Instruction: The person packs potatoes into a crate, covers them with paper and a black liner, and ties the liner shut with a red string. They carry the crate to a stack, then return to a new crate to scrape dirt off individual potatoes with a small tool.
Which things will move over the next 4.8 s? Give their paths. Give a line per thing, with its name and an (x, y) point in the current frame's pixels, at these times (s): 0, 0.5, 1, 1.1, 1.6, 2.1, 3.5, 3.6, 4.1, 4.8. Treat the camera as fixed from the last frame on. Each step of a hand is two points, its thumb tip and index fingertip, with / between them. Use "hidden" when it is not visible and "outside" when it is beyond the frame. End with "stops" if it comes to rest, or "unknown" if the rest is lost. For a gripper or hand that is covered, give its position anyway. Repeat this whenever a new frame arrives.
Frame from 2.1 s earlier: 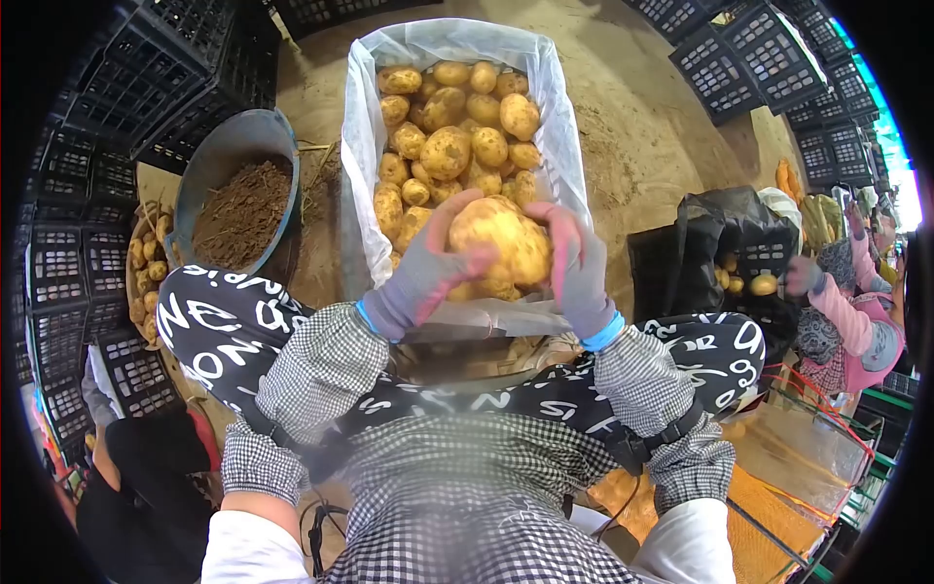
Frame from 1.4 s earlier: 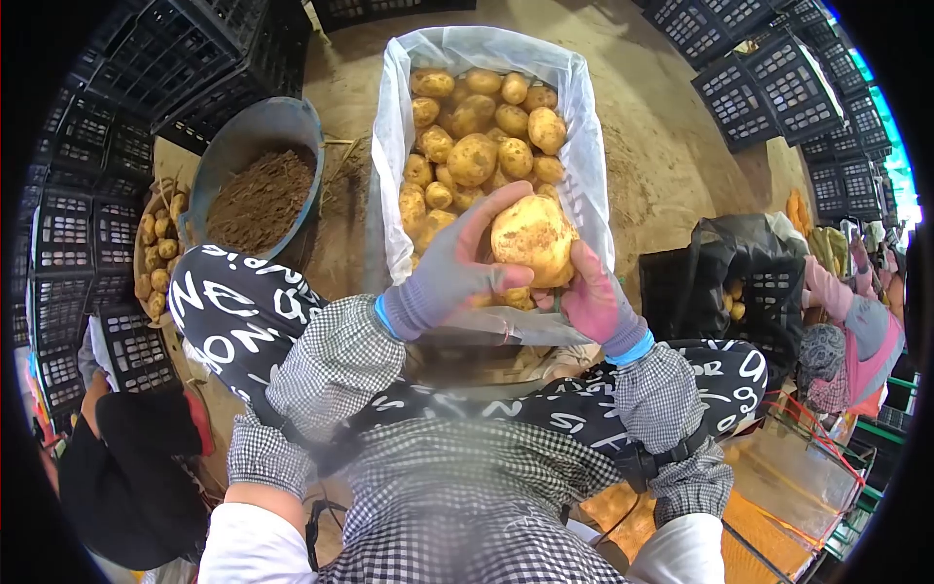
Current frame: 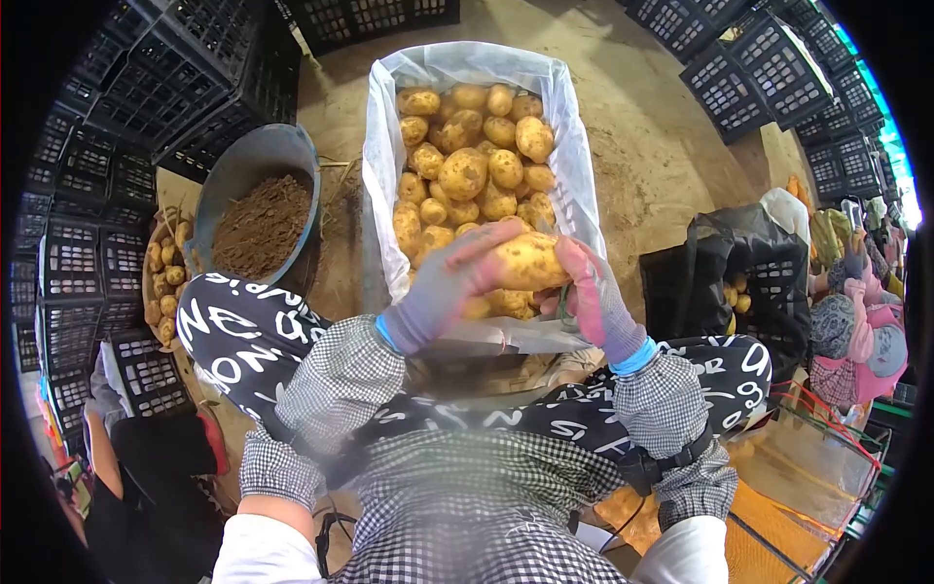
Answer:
large oblong yellow potato: (528, 261) (522, 261) (534, 270) (533, 275) (527, 260) (530, 268) (525, 282) (528, 281) (531, 269) (522, 262)
left hand: (506, 267)/(513, 233) (522, 293)/(517, 223) (505, 248)/(536, 253) (508, 251)/(540, 259) (520, 272)/(526, 235) (530, 305)/(518, 220) (511, 280)/(515, 239) (508, 273)/(513, 237) (524, 294)/(526, 237) (519, 302)/(515, 223)
right hand: (571, 243)/(543, 242) (534, 287)/(548, 227) (547, 254)/(557, 220) (550, 254)/(559, 222) (531, 275)/(547, 222) (537, 285)/(534, 233) (542, 309)/(542, 240) (545, 308)/(544, 241) (551, 301)/(548, 236) (555, 258)/(533, 237)

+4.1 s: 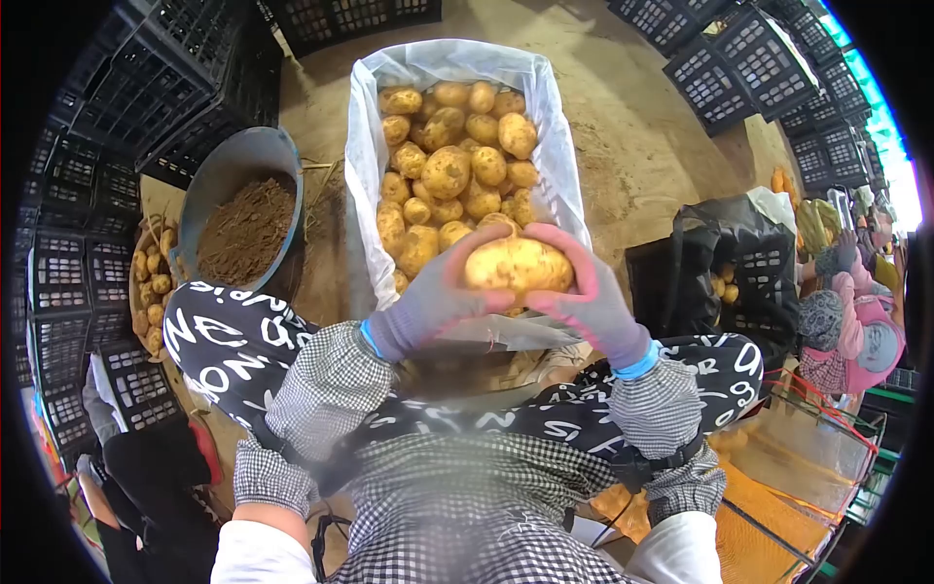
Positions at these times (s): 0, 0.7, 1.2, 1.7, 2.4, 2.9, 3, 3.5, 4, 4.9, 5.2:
large oblong yellow potato: (517, 267) (506, 260) (510, 256) (511, 261) (504, 249) (502, 244) (500, 242) (507, 253) (510, 254) (498, 265) (504, 289)
small knife with green cord: hidden hidden hidden hidden hidden (610, 209) (589, 211) hidden hidden hidden hidden
left hand: (510, 292)/(510, 234) (506, 300)/(500, 221) (481, 245)/(495, 225) (480, 241)/(506, 233) (494, 260)/(479, 213) (498, 262)/(476, 204) (499, 269)/(474, 199) (504, 281)/(490, 210) (505, 274)/(499, 223) (468, 236)/(482, 228) (476, 256)/(499, 247)
right hand: (537, 298)/(533, 233) (540, 255)/(518, 234) (520, 286)/(529, 217) (545, 269)/(541, 217) (535, 271)/(537, 220) (575, 235)/(573, 217) (581, 228)/(563, 218) (523, 272)/(532, 220) (556, 249)/(546, 234) (512, 303)/(530, 237) (517, 307)/(529, 251)

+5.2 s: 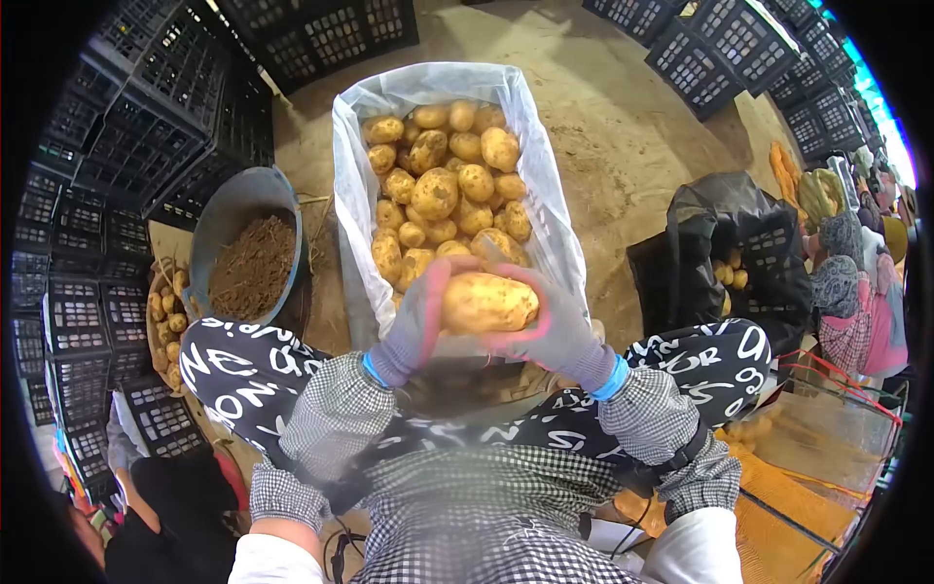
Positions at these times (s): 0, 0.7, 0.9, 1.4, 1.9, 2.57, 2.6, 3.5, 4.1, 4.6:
large oblong yellow potato: (489, 304) (734, 316) (734, 297) hidden hidden hidden hidden hidden hidden hidden
small round yellow potato: (474, 182) (494, 193) (500, 197) (482, 282) (465, 267) (466, 265) (462, 269) (452, 280) (582, 232) hidden
small knife with green cord: hidden hidden hidden (497, 236) (485, 217) (490, 217) (485, 220) hidden hidden hidden
left hand: (450, 275)/(477, 264) (485, 198)/(477, 165) (516, 207)/(497, 193) (455, 242)/(479, 275) (456, 274)/(458, 236) (457, 276)/(466, 236) (456, 276)/(464, 234) (466, 292)/(461, 236) (465, 289)/(478, 277) (473, 328)/(471, 311)
right hand: (500, 320)/(506, 264) (741, 312)/(741, 308) (774, 291)/(772, 280) (482, 313)/(490, 246) (471, 306)/(475, 227) (478, 299)/(480, 228) (474, 298)/(475, 228) (445, 306)/(440, 250) (582, 258)/(609, 204) (723, 243)/(731, 228)

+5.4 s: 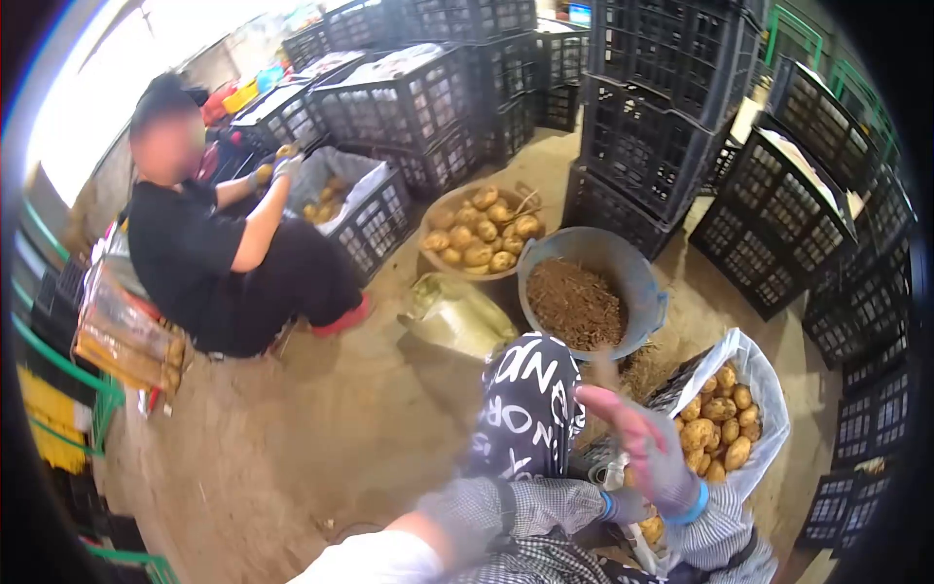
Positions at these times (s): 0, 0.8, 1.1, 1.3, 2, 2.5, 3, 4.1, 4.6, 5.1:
plump yellow potato with dirt patches: (737, 453) (737, 453) (737, 453) (737, 453) (738, 454) (711, 517) (672, 541) (690, 530) (685, 523) (676, 521)
small knife with green cord: hidden hidden hidden hidden (767, 576) (743, 563) (713, 545) hidden hidden (721, 518)
left hand: (647, 515)/(650, 509) (650, 515)/(647, 512) (650, 508)/(649, 507) (648, 511)/(647, 508) (727, 468)/(753, 451) (708, 539)/(749, 518) (686, 558)/(703, 536) (717, 501)/(715, 502) (705, 530)/(708, 509) (703, 532)/(706, 509)
right hand: (633, 428)/(590, 398) (686, 494)/(690, 473) (691, 501)/(679, 485) (686, 504)/(690, 475) (758, 583)/(762, 573) (718, 565)/(729, 550) (674, 574)/(701, 541) (686, 553)/(717, 532) (694, 540)/(717, 522) (719, 530)/(707, 521)

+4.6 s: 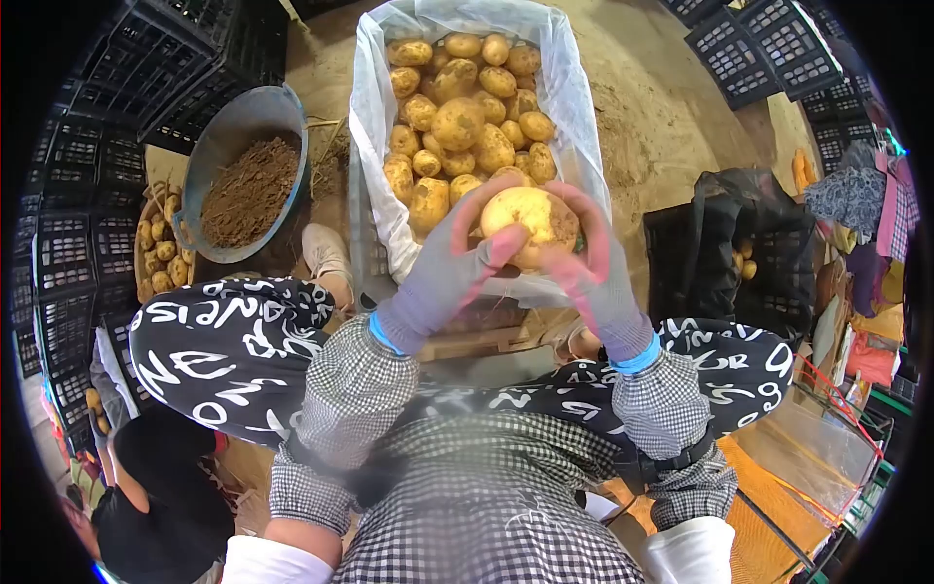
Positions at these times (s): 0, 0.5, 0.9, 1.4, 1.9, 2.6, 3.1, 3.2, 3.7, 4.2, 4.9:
plump yellow potato with dirt patches: (528, 226) (546, 227) (537, 219) (441, 235) (408, 264) (435, 247) (426, 234) (447, 244) (498, 256) (737, 271) hidden
small knife with green cord: hidden (562, 173) (556, 169) hidden hidden (496, 193) hidden hidden hidden hidden (836, 253)
left hand: (523, 231)/(514, 189) (519, 240)/(511, 192) (475, 203)/(519, 207) (504, 249)/(502, 207) (477, 219)/(461, 195) (429, 202)/(480, 213) (468, 254)/(447, 177) (484, 262)/(453, 176) (479, 251)/(476, 192) (491, 208)/(485, 165) (475, 217)/(463, 199)
right hand: (533, 255)/(552, 188) (577, 191)/(551, 194) (547, 214)/(538, 188) (509, 255)/(516, 196) (462, 264)/(446, 191) (497, 264)/(491, 207) (507, 252)/(506, 189) (514, 235)/(501, 189) (518, 250)/(525, 204) (697, 227)/(664, 201) (832, 284)/(824, 244)

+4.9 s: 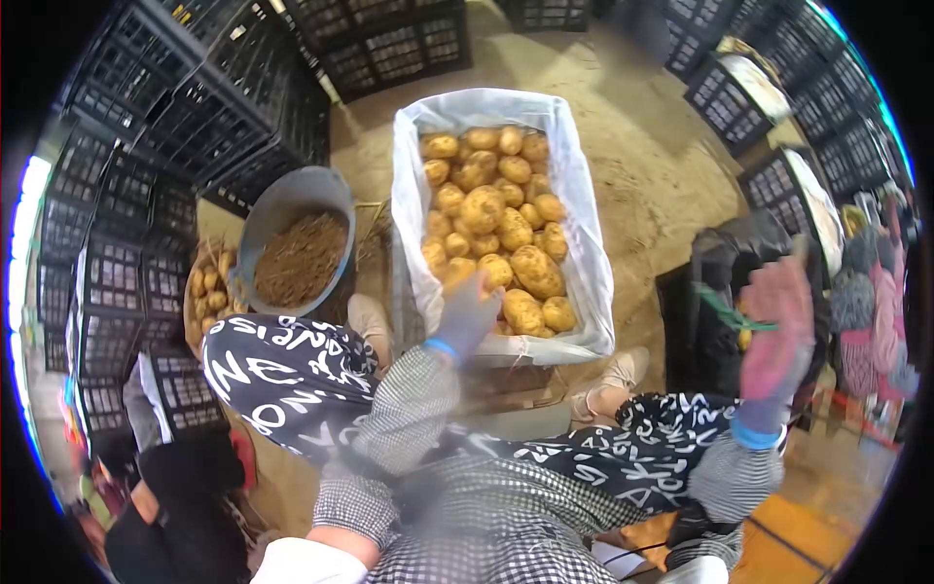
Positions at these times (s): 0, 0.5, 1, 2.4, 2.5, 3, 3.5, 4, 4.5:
large dirt-speckled potato: (482, 209) (488, 205) (563, 285) (545, 297) (540, 296) (539, 294) (554, 295) (549, 308) (529, 292)
small knife with green cord: (797, 266) (673, 242) hidden (583, 278) (558, 295) (617, 266) (583, 254) (569, 260) (527, 308)
left hand: (496, 288)/(487, 273) (503, 216)/(476, 192) (543, 263)/(547, 254) (548, 322)/(529, 272) (549, 321)/(528, 269) (551, 326)/(525, 265) (536, 310)/(523, 254) (545, 330)/(531, 273) (535, 326)/(508, 265)
right hand: (795, 295)/(786, 262) (664, 278)/(657, 255) (568, 292)/(565, 268) (594, 307)/(587, 269) (586, 308)/(578, 271) (605, 289)/(601, 264) (565, 328)/(581, 263) (587, 285)/(580, 257) (558, 318)/(546, 289)

